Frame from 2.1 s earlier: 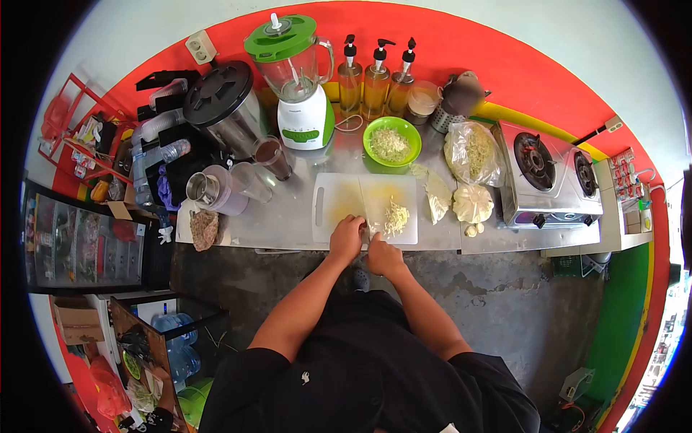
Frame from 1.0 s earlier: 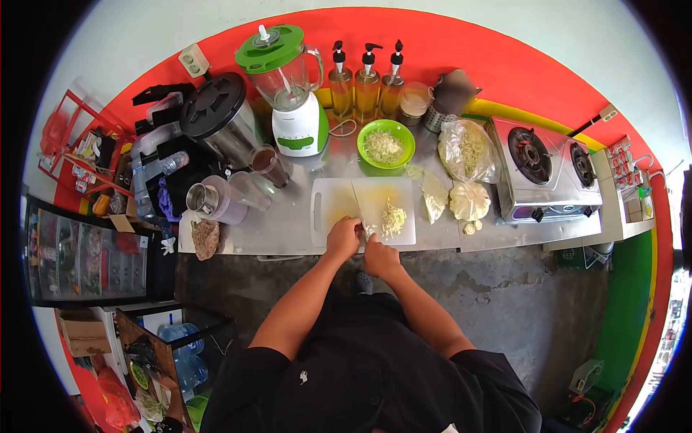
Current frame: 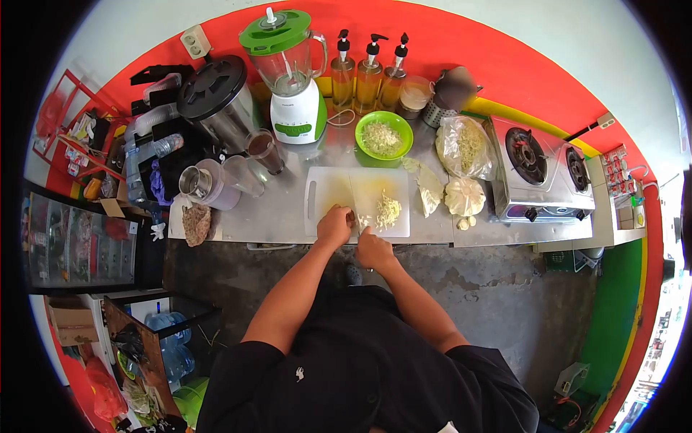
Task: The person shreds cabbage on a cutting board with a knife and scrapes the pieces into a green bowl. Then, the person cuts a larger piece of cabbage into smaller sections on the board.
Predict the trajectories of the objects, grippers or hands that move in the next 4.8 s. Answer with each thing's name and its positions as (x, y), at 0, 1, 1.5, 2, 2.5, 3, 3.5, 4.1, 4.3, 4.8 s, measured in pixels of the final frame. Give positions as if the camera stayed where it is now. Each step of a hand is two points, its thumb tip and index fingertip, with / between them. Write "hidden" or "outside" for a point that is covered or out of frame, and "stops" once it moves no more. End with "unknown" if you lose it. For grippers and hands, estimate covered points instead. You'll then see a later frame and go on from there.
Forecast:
kitchen knife: (356, 208) (353, 207) (378, 207) (360, 208) (359, 206) (359, 207) (358, 208) (357, 206) (355, 207) (377, 206)
right hand: (358, 245)/(369, 236) (354, 247)/(367, 238) (376, 242)/(387, 237) (365, 245)/(375, 236) (362, 242)/(372, 235) (362, 241)/(371, 234) (363, 243)/(371, 235) (360, 240)/(369, 232) (358, 240)/(367, 232) (370, 243)/(385, 236)

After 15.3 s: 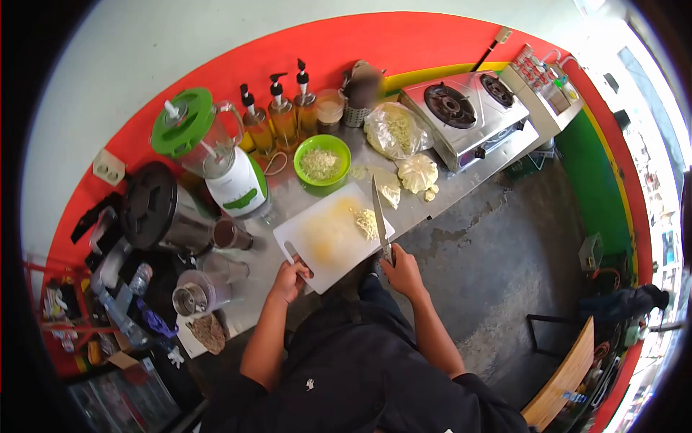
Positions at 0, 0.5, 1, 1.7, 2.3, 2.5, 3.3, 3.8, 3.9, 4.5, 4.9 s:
kitchen knife: (379, 219) (384, 180) (330, 202) (336, 166) (327, 162) (331, 175) (333, 168) (336, 166) (338, 164) (348, 201) (357, 218)
white cutting board: (333, 236) (312, 217) (296, 206) (313, 202) (319, 199) (320, 197) (321, 201) (312, 209) (310, 211) (315, 250) (300, 274)
pile of shredded cabbage: (367, 223) (348, 190) (321, 172) (325, 160) hidden hidden hidden hidden hidden hidden hidden
left hand: (306, 266)/(312, 253) (294, 264)/(293, 242) (293, 248)/(287, 229) (312, 238)/(306, 223) (327, 233)/(320, 219) (326, 233)/(318, 220) (326, 242)/(317, 227) (311, 254)/(304, 239) (308, 259)/(301, 242) (294, 296)/(295, 281) (273, 309)/(278, 299)
right hand: (382, 259)/(390, 254) (388, 217)/(392, 214) (363, 209)/(362, 203) (361, 170)/(360, 167) (353, 166)/(352, 164) (362, 168)/(358, 165) (354, 170)/(353, 168) (358, 172)/(357, 169) (359, 168)/(360, 166) (371, 203)/(372, 201) (381, 222)/(383, 218)

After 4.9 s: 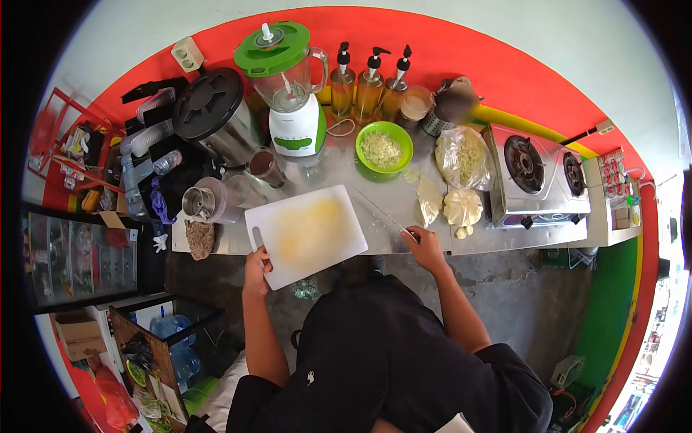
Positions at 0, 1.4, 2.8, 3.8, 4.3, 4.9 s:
kitchen knife: (386, 215) (396, 211) (407, 244) (374, 226) (362, 222) (359, 221)
white cutting board: (307, 235) (353, 219) (360, 217) stops
large cabbage leaf piece: (428, 202) (428, 202) (418, 205) (348, 226) (338, 231) (348, 222)
left hand: (267, 251)/(276, 245) (324, 220)/(312, 215) (409, 201)/(411, 199) (345, 222)/(340, 210) (335, 225)/(329, 213) (345, 221)/(345, 207)
right hand: (405, 232)/(408, 229) (392, 237)/(403, 237) (412, 233)/(425, 215) (380, 251)/(388, 254) (368, 246)/(378, 249) (366, 248)/(376, 251)

